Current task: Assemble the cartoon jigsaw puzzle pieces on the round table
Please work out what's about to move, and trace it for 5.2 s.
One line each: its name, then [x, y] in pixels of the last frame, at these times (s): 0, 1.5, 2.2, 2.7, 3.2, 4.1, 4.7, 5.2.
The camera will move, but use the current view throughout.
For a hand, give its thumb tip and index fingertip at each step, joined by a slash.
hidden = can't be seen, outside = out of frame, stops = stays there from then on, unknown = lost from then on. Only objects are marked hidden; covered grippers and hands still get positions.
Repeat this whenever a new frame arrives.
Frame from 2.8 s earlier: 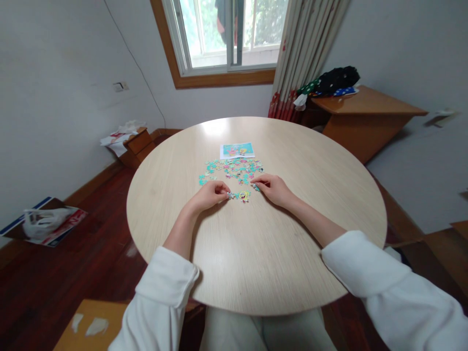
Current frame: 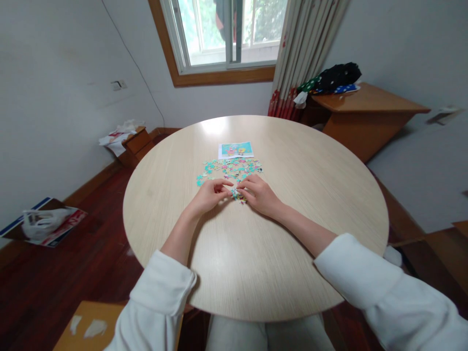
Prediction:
small blue and white jigsaw piece: [231, 193] [232, 194] [230, 196] [225, 187] [223, 186] [227, 191] stops
small turquoise jigsaw piece: [235, 192] [236, 194] [243, 187] [253, 181] [260, 180] [257, 184] [251, 189] [254, 199]
left hand: [236, 195]/[234, 188] [237, 199]/[230, 196] [230, 198]/[231, 198] [224, 188]/[227, 187] [221, 186]/[219, 182] [225, 191]/[223, 188] [226, 194]/[228, 191] [228, 194]/[228, 192]
right hand: [238, 190]/[235, 193] [239, 190]/[236, 195] [244, 187]/[240, 190] [256, 182]/[249, 182] [264, 180]/[257, 180] [255, 186]/[254, 185] [249, 188]/[250, 186] [249, 197]/[249, 197]

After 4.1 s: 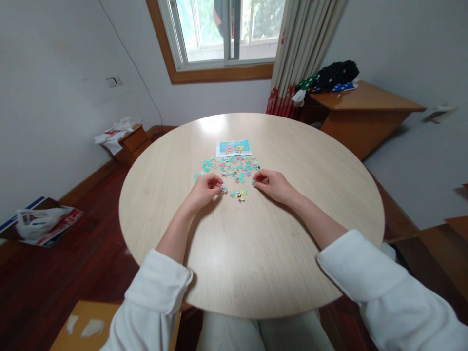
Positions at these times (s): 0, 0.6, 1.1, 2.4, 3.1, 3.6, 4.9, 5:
small turquoise jigsaw piece: [254, 181] [249, 187] [251, 197] stops
left hand: [222, 189]/[221, 186] [224, 192]/[226, 189] [225, 192]/[225, 190] [226, 193]/[225, 191] [226, 193]/[226, 191] [226, 193]/[226, 191] [228, 195]/[228, 194] [228, 196]/[228, 195]
right hand: [253, 184]/[251, 183] [247, 186]/[248, 183] [247, 195]/[247, 194] stops

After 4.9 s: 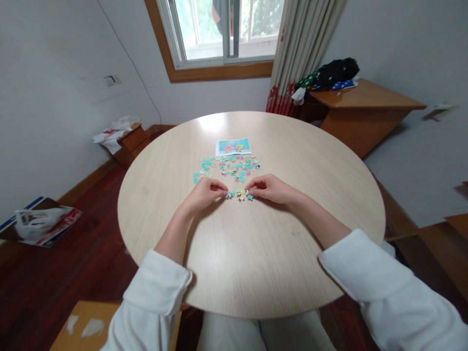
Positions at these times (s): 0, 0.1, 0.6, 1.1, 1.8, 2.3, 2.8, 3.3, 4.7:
small blue and white jigsaw piece: [229, 195] [229, 195] [229, 195] [229, 195] [228, 192] [227, 191] [227, 190] [225, 189] [227, 186]
small turquoise jigsaw piece: [249, 196] [249, 196] [250, 197] [250, 196] [256, 181] [255, 180] [255, 180] [255, 181] [231, 186]
left hand: [227, 195]/[228, 194] [227, 195]/[228, 194] [227, 195]/[228, 194] [229, 195]/[228, 194] [227, 191]/[225, 192] [227, 190]/[224, 191] [226, 189]/[224, 190] [226, 187]/[222, 187] [232, 186]/[225, 184]
right hand: [246, 195]/[246, 194] [246, 195]/[245, 195] [246, 195]/[246, 195] [246, 194]/[245, 195] [256, 179]/[251, 179] [254, 179]/[250, 180] [255, 179]/[252, 181] [256, 177]/[251, 179] [233, 186]/[229, 188]

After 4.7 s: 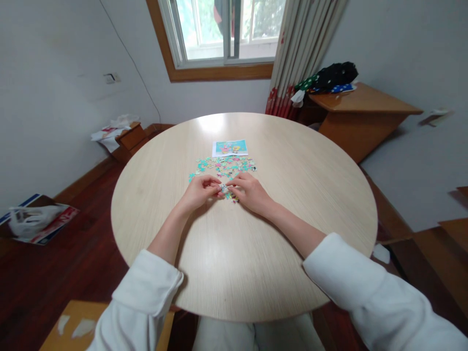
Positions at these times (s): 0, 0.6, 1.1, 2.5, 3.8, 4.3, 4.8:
small blue and white jigsaw piece: [222, 187] [222, 188] [206, 183] [201, 176] [223, 172] [232, 177] [229, 183]
left hand: [227, 187]/[221, 185] [225, 188]/[220, 185] [209, 174]/[206, 177] [199, 172]/[200, 174] [222, 172]/[224, 173] [233, 176]/[230, 178] [232, 184]/[227, 183]
right hand: [229, 187]/[224, 189] [229, 188]/[228, 192] [261, 168]/[260, 177] [239, 171]/[240, 171] [241, 167]/[237, 165] [229, 176]/[235, 177] [229, 184]/[231, 182]

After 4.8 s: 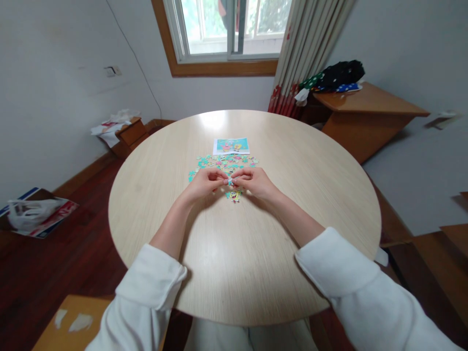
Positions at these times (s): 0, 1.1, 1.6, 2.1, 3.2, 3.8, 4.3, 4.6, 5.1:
small blue and white jigsaw piece: [230, 181] [227, 195] [227, 199] [225, 198] [226, 186] [233, 181] [225, 188] stops
left hand: [232, 183]/[228, 182] [226, 198]/[221, 195] [225, 201]/[221, 199] [221, 198]/[220, 197] [224, 187]/[223, 185] [213, 171]/[209, 174] stops
right hand: [230, 183]/[232, 180] [230, 192]/[228, 192] [233, 188]/[231, 189] [243, 180]/[239, 183] [229, 185]/[226, 190] [236, 180]/[233, 184] [238, 175]/[233, 177] [238, 178]/[232, 175] [233, 183]/[231, 179]

